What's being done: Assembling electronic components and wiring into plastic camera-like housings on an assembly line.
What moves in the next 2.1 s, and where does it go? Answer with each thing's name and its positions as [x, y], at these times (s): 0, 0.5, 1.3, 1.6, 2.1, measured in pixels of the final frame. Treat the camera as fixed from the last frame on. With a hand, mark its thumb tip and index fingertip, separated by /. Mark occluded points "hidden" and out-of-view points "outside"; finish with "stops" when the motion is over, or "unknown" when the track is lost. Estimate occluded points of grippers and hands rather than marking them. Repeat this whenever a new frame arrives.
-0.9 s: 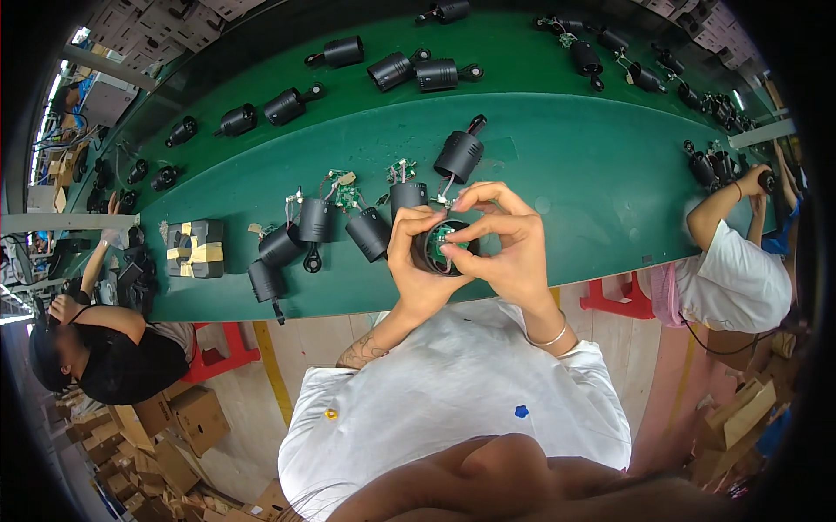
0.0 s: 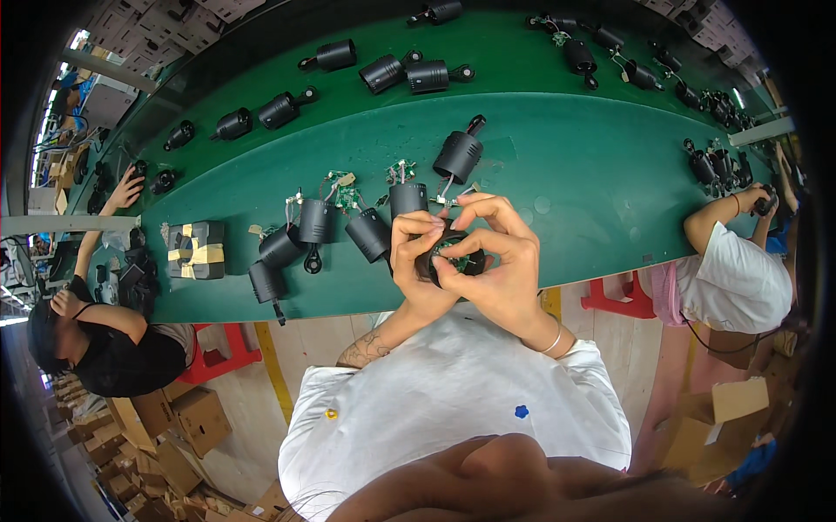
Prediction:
left hand: [466, 249]/[442, 233] [458, 242]/[434, 232] [456, 245]/[439, 222] [448, 261]/[447, 223] [435, 262]/[449, 226]
right hand: [441, 266]/[444, 260] [435, 262]/[447, 240] [434, 256]/[453, 205] [439, 249]/[448, 201] [434, 249]/[434, 205]

